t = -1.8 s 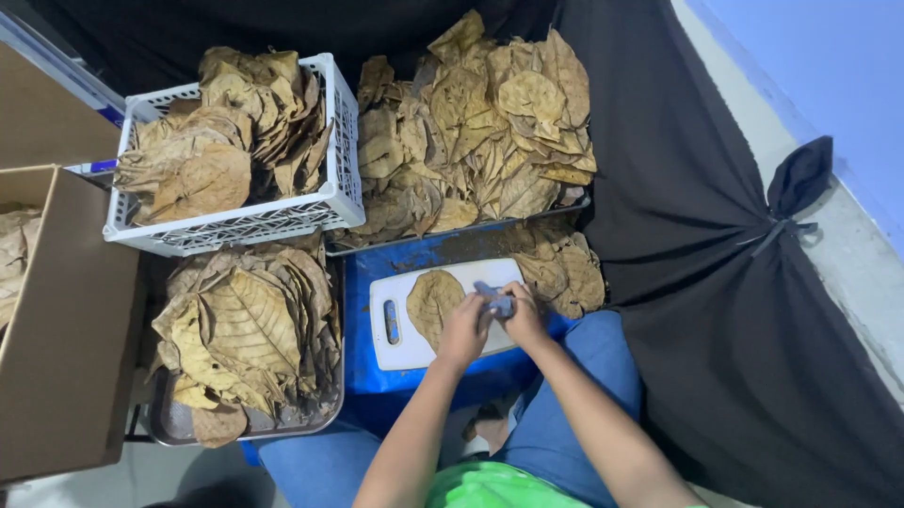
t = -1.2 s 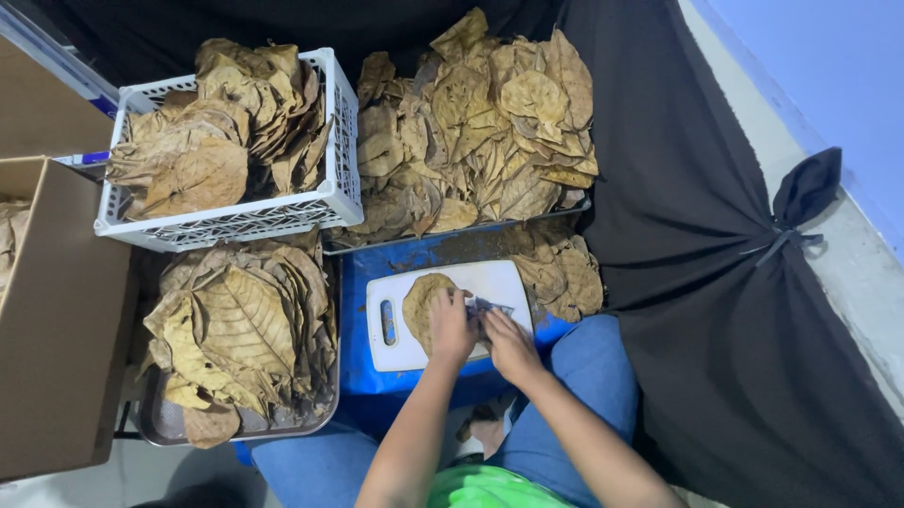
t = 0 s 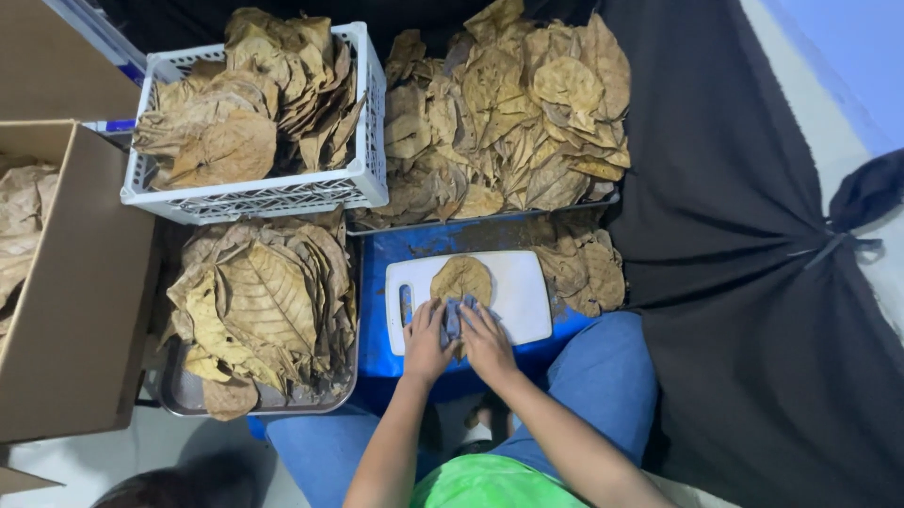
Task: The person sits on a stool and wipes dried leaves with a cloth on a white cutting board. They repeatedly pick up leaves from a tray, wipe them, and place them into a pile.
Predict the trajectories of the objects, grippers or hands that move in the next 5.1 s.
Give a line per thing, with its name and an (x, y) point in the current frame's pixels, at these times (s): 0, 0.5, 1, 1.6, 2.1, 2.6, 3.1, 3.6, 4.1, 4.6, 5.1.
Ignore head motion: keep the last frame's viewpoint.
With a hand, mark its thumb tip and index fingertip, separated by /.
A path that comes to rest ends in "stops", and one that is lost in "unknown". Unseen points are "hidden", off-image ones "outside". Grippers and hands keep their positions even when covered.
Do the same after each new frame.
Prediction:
blue-grey cloth: (453, 317) (463, 284) (467, 317) (482, 310) (472, 317) (472, 316) (442, 317) (460, 298) (468, 287) (442, 317) (462, 266)
left hand: (458, 342)/(445, 306) (466, 342)/(445, 309) (474, 302)/(457, 301) (472, 334)/(464, 281) (461, 318)/(456, 308) (464, 312)/(472, 310) (447, 339)/(444, 348) (448, 346)/(446, 321) (454, 349)/(449, 318) (451, 348)/(436, 323) (457, 350)/(440, 310)
right hand: (464, 334)/(461, 319) (471, 289)/(470, 276) (472, 328)/(474, 306) (475, 308)/(483, 291) (491, 327)/(483, 306) (480, 334)/(467, 307) (462, 337)/(443, 314) (475, 305)/(465, 294) (487, 308)/(463, 283) (463, 332)/(445, 314) (480, 283)/(464, 261)

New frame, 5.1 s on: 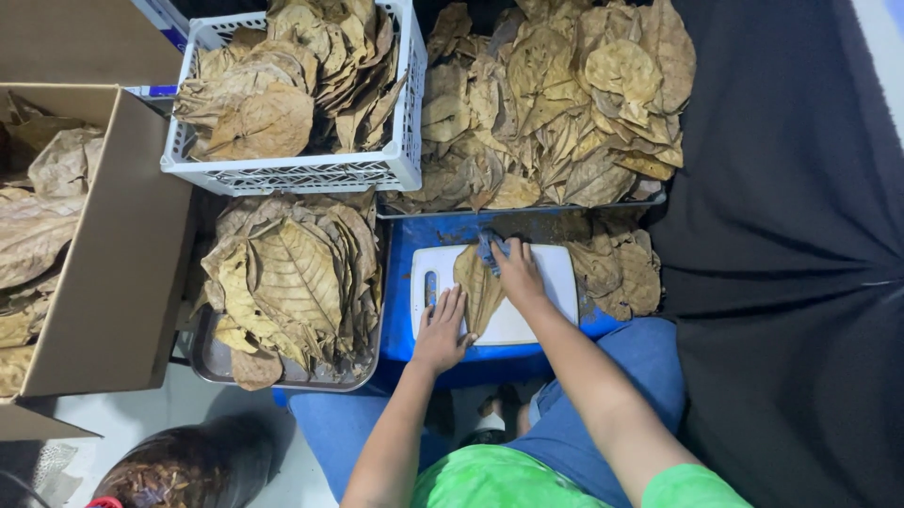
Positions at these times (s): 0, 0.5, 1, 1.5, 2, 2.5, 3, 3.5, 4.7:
blue-grey cloth: (490, 250) (470, 325) (470, 269) (474, 270) (470, 313) (472, 247) (473, 322) (493, 254) (510, 251)
right hand: (508, 269)/(493, 245) (494, 344)/(466, 325) (485, 291)/(467, 265) (491, 290)/(468, 264) (489, 322)/(466, 306) (488, 261)/(469, 243) (490, 343)/(467, 318) (500, 276)/(490, 245) (519, 274)/(509, 241)

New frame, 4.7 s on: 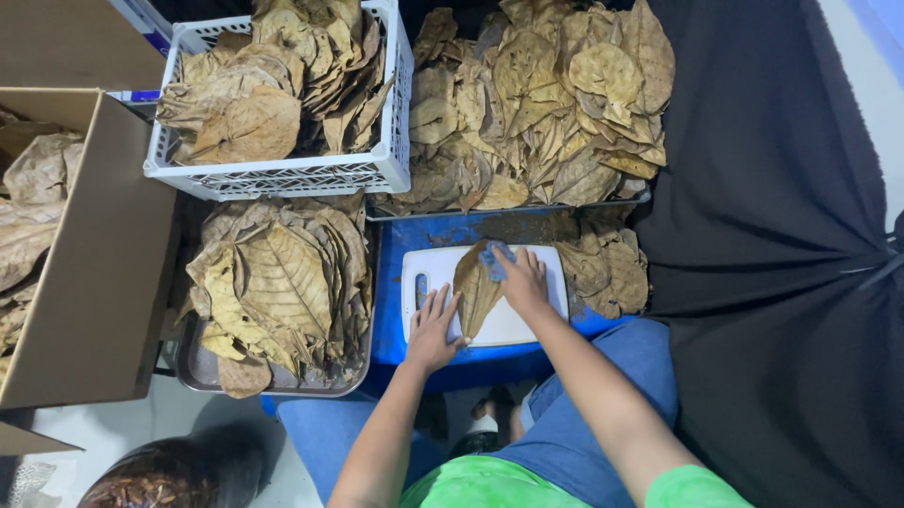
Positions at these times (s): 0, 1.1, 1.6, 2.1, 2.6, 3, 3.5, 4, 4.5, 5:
blue-grey cloth: (494, 260) (460, 263) (455, 284) (461, 289) (449, 249) (463, 321) (498, 254) (519, 265) (511, 264) (517, 281)
dried tan leaf: (476, 286) (469, 287) (472, 279) (471, 280) (465, 288) (472, 276) (472, 285) (466, 287) (441, 284) (457, 292)
left hand: (472, 339)/(460, 293) (470, 337)/(446, 286) (469, 336)/(449, 296) (472, 336)/(444, 284) (469, 339)/(446, 288) (457, 340)/(449, 287) (470, 340)/(450, 287) (465, 325)/(423, 282) (443, 332)/(449, 331) (461, 337)/(458, 320)
right hand: (504, 282)/(494, 250) (478, 280)/(456, 256) (473, 305)/(454, 275) (480, 307)/(456, 283) (465, 269)/(451, 241) (477, 342)/(462, 313) (508, 275)/(502, 244) (449, 287)/(429, 279) (488, 284)/(476, 265) (522, 304)/(509, 284)

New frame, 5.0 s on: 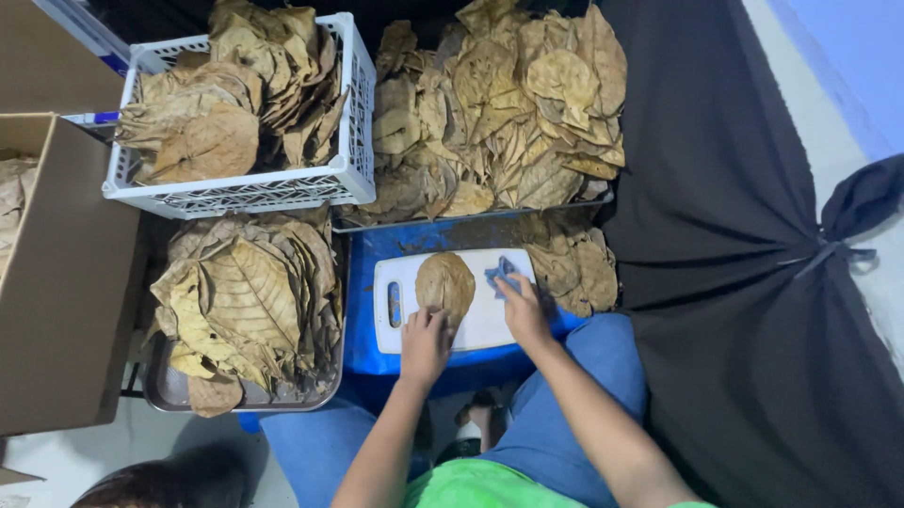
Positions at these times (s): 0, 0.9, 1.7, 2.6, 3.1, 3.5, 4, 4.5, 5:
blue-grey cloth: (503, 277) (459, 264) (456, 310) (442, 324) (441, 276) (445, 265) (443, 323) (440, 269) (491, 276)
left hand: (450, 333)/(447, 317) (455, 336)/(440, 302) (457, 340)/(435, 293) (446, 342)/(435, 294) (459, 343)/(428, 288) (462, 345)/(436, 296) stops
right hand: (509, 298)/(495, 280) (466, 292)/(459, 268) (468, 338)/(459, 315) (456, 349)/(441, 330) (453, 298)/(445, 277) (460, 284)/(446, 262) (456, 346)/(446, 324) (451, 288)/(440, 261) (501, 305)/(495, 268)

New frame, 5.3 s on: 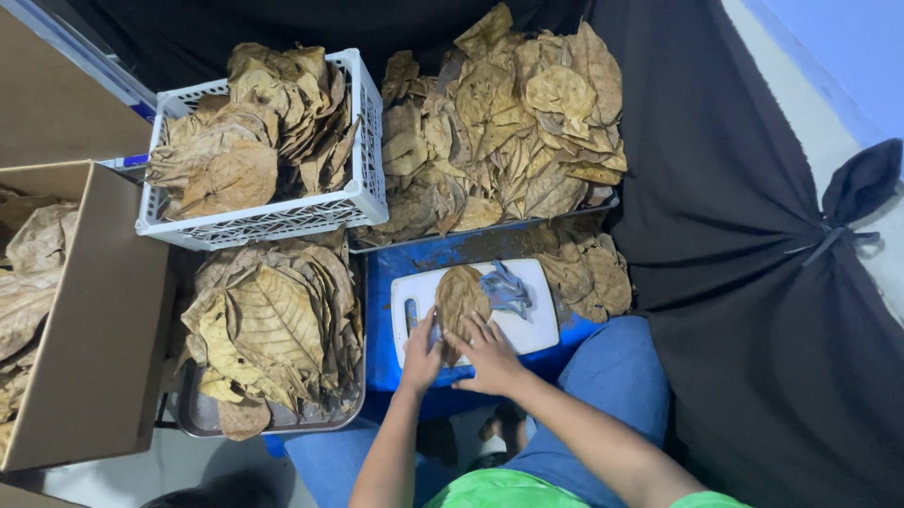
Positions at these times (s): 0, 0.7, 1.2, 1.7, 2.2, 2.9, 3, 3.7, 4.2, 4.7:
blue-grey cloth: (506, 291) (506, 291) (506, 291) (506, 291) (506, 291) (506, 291) (506, 291) (469, 326) (454, 331) (456, 275)
dried tan leaf: (460, 305) (343, 265) (272, 305) stops
dried leaf with holes: (490, 103) (490, 103) (490, 103) (490, 103) (490, 95) (450, 301) (450, 307) (457, 301) (458, 302) (453, 311)
left hand: (438, 340)/(435, 306) (437, 337)/(432, 307) (459, 345)/(449, 345) (460, 336)/(446, 308) (465, 335)/(448, 307) (426, 342)/(412, 298) (431, 340)/(429, 306) (461, 348)/(445, 313) (459, 352)/(442, 310) (464, 362)/(445, 316)
right hand: (455, 388)/(448, 335) (344, 319)/(326, 307) (351, 349)/(300, 320) (483, 176)/(463, 160) (481, 121)/(466, 98) (465, 364)/(439, 346) (472, 351)/(458, 328) (483, 348)/(462, 327) (477, 349)/(464, 321) (471, 290)/(458, 262)

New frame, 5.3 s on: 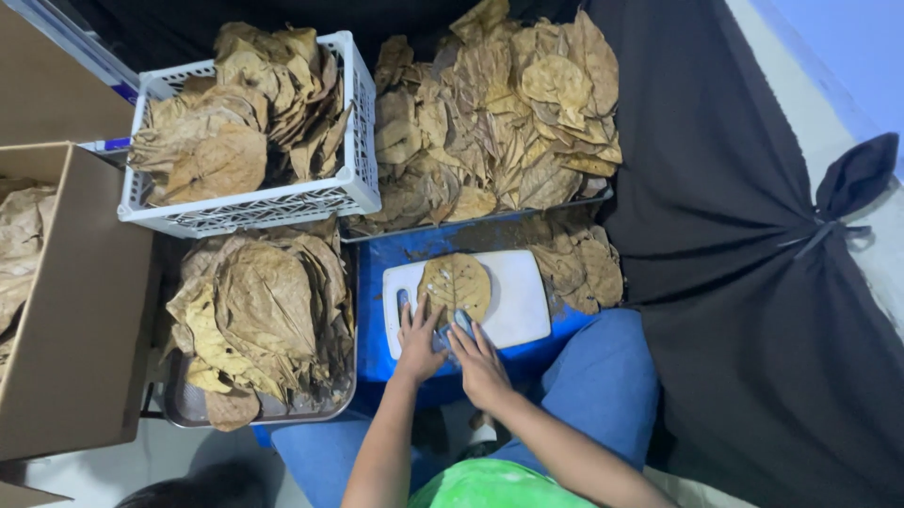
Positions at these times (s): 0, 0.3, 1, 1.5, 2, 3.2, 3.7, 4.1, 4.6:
blue-grey cloth: (455, 330) (456, 315) (468, 279) (460, 310) (465, 267) (456, 265) (445, 321) (440, 316) (430, 274)
left hand: (449, 352)/(444, 308) (458, 349)/(443, 305) (457, 350)/(440, 306) (450, 348)/(440, 305) (458, 346)/(439, 303) (462, 349)/(432, 298) stops
right hand: (468, 363)/(448, 335) (464, 347)/(451, 309) (477, 306)/(459, 282) (452, 340)/(458, 309) (466, 293)/(460, 266) (454, 292)/(456, 263) (454, 342)/(438, 327) (455, 346)/(439, 312) (445, 298)/(428, 274)

